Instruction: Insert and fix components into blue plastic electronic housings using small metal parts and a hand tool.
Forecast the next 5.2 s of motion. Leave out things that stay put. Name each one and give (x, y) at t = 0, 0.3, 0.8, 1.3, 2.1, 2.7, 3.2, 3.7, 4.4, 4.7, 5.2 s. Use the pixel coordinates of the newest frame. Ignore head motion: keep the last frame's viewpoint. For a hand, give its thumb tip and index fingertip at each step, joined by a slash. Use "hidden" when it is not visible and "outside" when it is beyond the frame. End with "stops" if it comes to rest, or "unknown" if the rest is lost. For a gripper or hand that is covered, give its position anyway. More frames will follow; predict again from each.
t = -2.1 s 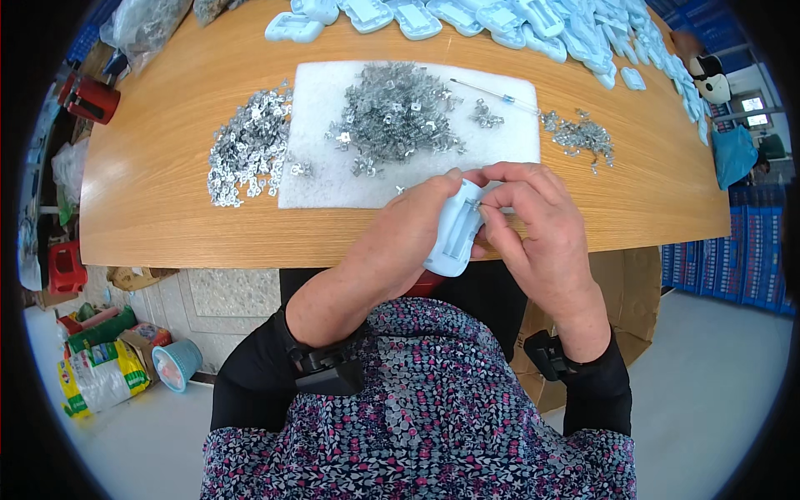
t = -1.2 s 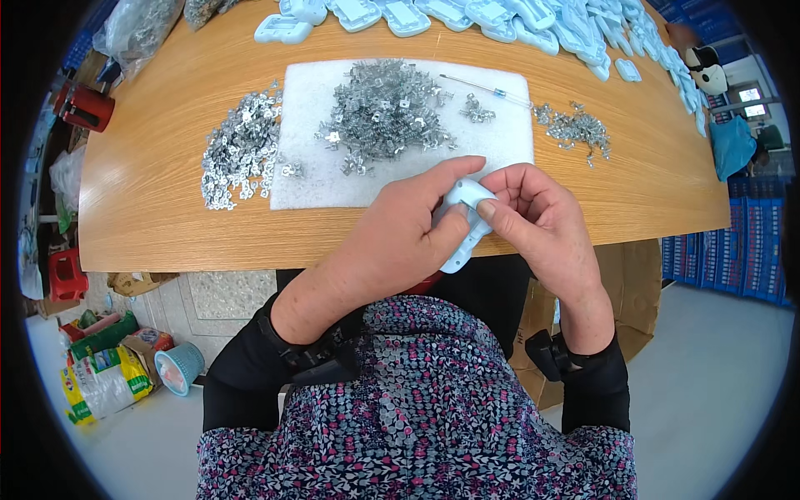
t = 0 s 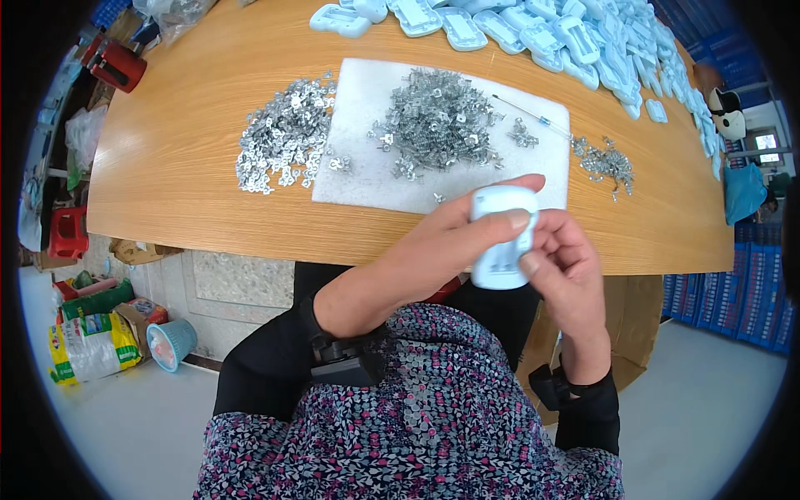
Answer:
light blue plastic housing: (502, 236) (377, 204) (371, 209) (381, 212) (400, 207) (466, 207) (466, 197) (462, 196) (460, 202) (462, 220) (464, 222)
small metal battery contact: hidden hidden (511, 171) (491, 191) (488, 190) (493, 212) (506, 202) (497, 209) (497, 211) (486, 190) (478, 193)
left hand: (520, 207)/(529, 182) (382, 169)/(419, 145) (382, 176)/(415, 155) (393, 172)/(423, 163) (375, 152)/(440, 152) (450, 177)/(480, 145) (496, 207)/(484, 156) (489, 210)/(478, 153) (485, 211)/(479, 168) (453, 178)/(480, 174) (459, 181)/(478, 177)
right hand: (523, 257)/(525, 224) (531, 205)/(533, 190) (524, 184)/(524, 171) (507, 197)/(506, 182) (503, 200)/(502, 187) (501, 216)/(496, 207) (517, 206)/(519, 189) (510, 213)/(506, 209) (505, 207)/(498, 213) (496, 197)/(497, 198) (490, 208)/(490, 193)

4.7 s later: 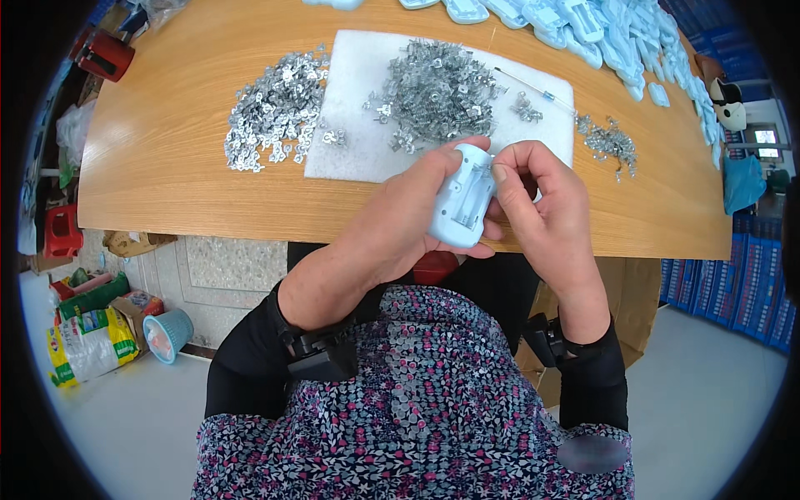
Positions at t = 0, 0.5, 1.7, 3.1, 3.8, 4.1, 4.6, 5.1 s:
light blue plastic housing: (464, 196) (466, 199) (479, 217) (292, 158) (238, 169) (267, 168) (332, 159) (387, 175)
small metal battery contact: hidden hidden hidden hidden (335, 132) (365, 126) (380, 154) (420, 141)
left hand: (455, 151)/(482, 148) (461, 154)/(480, 152) (470, 182)/(490, 163) (265, 131)/(303, 92) (208, 154)/(245, 107) (268, 157)/(290, 115) (349, 155)/(364, 112) (347, 125)/(413, 123)
right hand: (500, 171)/(501, 173) (494, 184)/(493, 168) (512, 174)/(499, 175) (507, 180)/(502, 159) (354, 132)/(353, 126) (384, 129)/(377, 122) (401, 164)/(392, 147) (438, 154)/(438, 145)

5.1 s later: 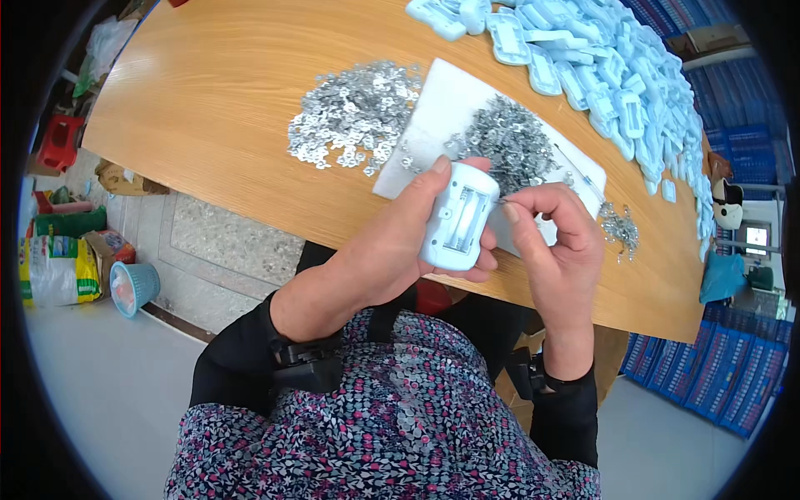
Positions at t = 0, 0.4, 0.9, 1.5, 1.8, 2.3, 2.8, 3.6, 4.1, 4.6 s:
light blue plastic housing: (460, 217) (470, 232) (469, 229) (492, 255) (492, 267) (477, 255) (508, 272) hidden hidden hidden
light blue plastic housing: hidden hidden hidden hidden hidden (484, 19) (484, 19) (476, 5) outside (558, 199)
left hand: (447, 163)/(489, 177) (461, 184)/(496, 196) (459, 179)/(492, 192) (496, 225)/(506, 199) (493, 239)/(518, 196) (501, 230)/(534, 219) (539, 247)/(569, 256) (472, 6)/outside outside (547, 201)/(547, 174)
right hand: (513, 216)/(515, 209) (503, 227)/(507, 218) (518, 243)/(512, 211) (530, 233)/(516, 214) (523, 236)/(511, 216) (515, 245)/(516, 227) (545, 266)/(534, 253) (583, 367)/(580, 365) (627, 342)/(628, 333) (608, 270)/(610, 261)

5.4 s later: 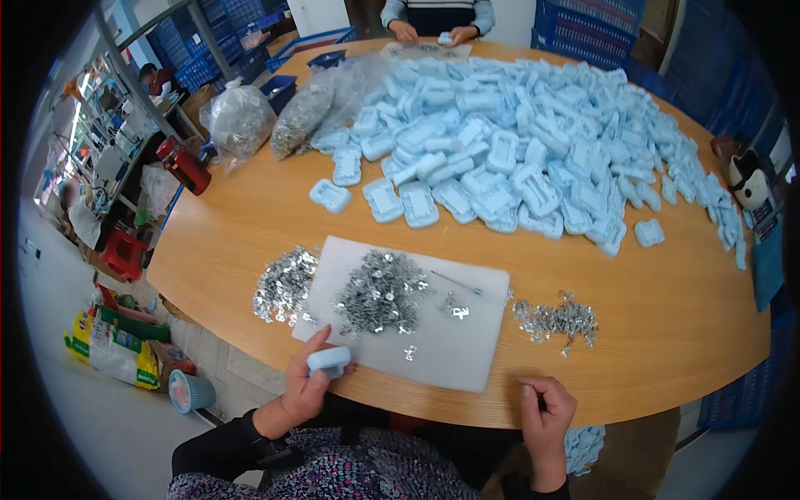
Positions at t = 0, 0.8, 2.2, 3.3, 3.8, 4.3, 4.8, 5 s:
light blue plastic housing: (329, 362) (328, 352) (324, 352) (325, 342) (347, 388) (363, 385) stops
small metal battery contact: (410, 352) (410, 352) (357, 351) (360, 368) (354, 396) (370, 369) (380, 363) (383, 372)
left hand: (326, 370)/(327, 326) (302, 349)/(322, 309) (343, 345)/(369, 320) (303, 307)/(352, 292) (359, 352)/(397, 365) (361, 344)/(402, 345) stops
right hand: (527, 386)/(525, 386) (538, 382)/(532, 379) (374, 359)/(377, 346) (373, 370)/(365, 353) (368, 397)/(369, 398) (386, 374)/(387, 368) (390, 383)/(386, 358) (401, 384)/(399, 366)

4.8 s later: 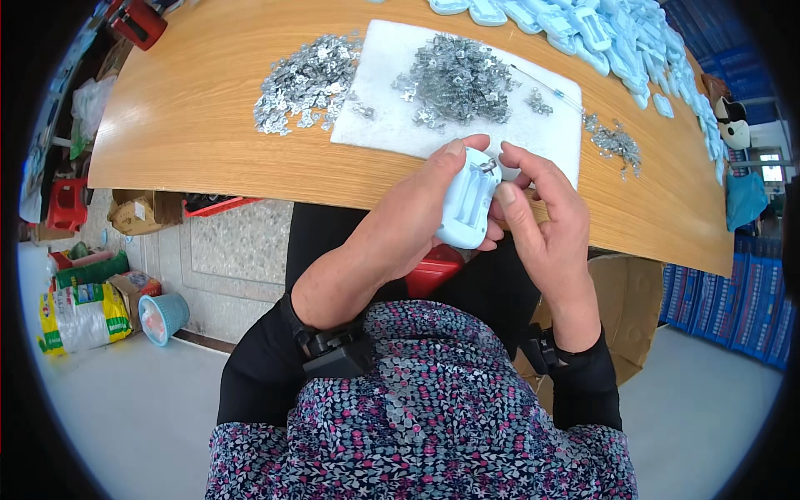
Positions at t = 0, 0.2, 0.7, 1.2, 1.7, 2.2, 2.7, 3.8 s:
light blue plastic housing: (469, 199) (470, 201) (455, 180) (459, 185) (459, 198) (461, 200) (467, 215) (448, 209)
small metal battery contact: (488, 165) (498, 175) (492, 172) (489, 195) (477, 168) (470, 180) hidden hidden
left hand: (449, 145)/(485, 148) (457, 147)/(490, 152) (480, 168)/(476, 137) (481, 200)/(488, 143) (436, 139)/(491, 155) (441, 143)/(482, 156) (460, 160)/(489, 168) (458, 175)/(492, 194)
right hand: (507, 191)/(503, 155) (513, 193)/(509, 170) (502, 186)/(501, 176) (511, 193)/(502, 180) (495, 176)/(493, 173) (489, 198)/(483, 175) (499, 187)/(485, 176) (490, 182)/(480, 170)

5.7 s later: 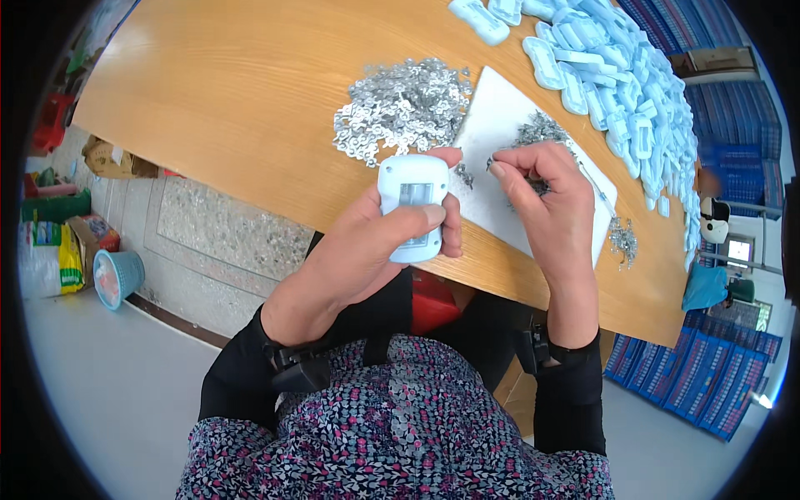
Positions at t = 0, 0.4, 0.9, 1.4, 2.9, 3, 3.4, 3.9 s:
light blue plastic housing: (414, 207) (428, 216) (421, 220) (403, 212) (404, 213) (403, 213) (445, 220) (438, 306)
small metal battery contact: (491, 164) (476, 215) (493, 203) hidden hidden hidden hidden hidden
left hand: (437, 207)/(452, 160) (466, 232)/(469, 171) (425, 179)/(455, 171) (359, 156)/(444, 160) (358, 158)/(441, 156) (356, 160)/(439, 155) (381, 170)/(470, 161) (480, 294)/(487, 286)
right hand: (502, 173)/(505, 164) (487, 233)/(488, 225) (504, 216)/(507, 211) (514, 203)/(511, 194) (496, 201)/(498, 199) (499, 203)/(501, 200) (485, 250)/(457, 237) (495, 287)/(487, 267)

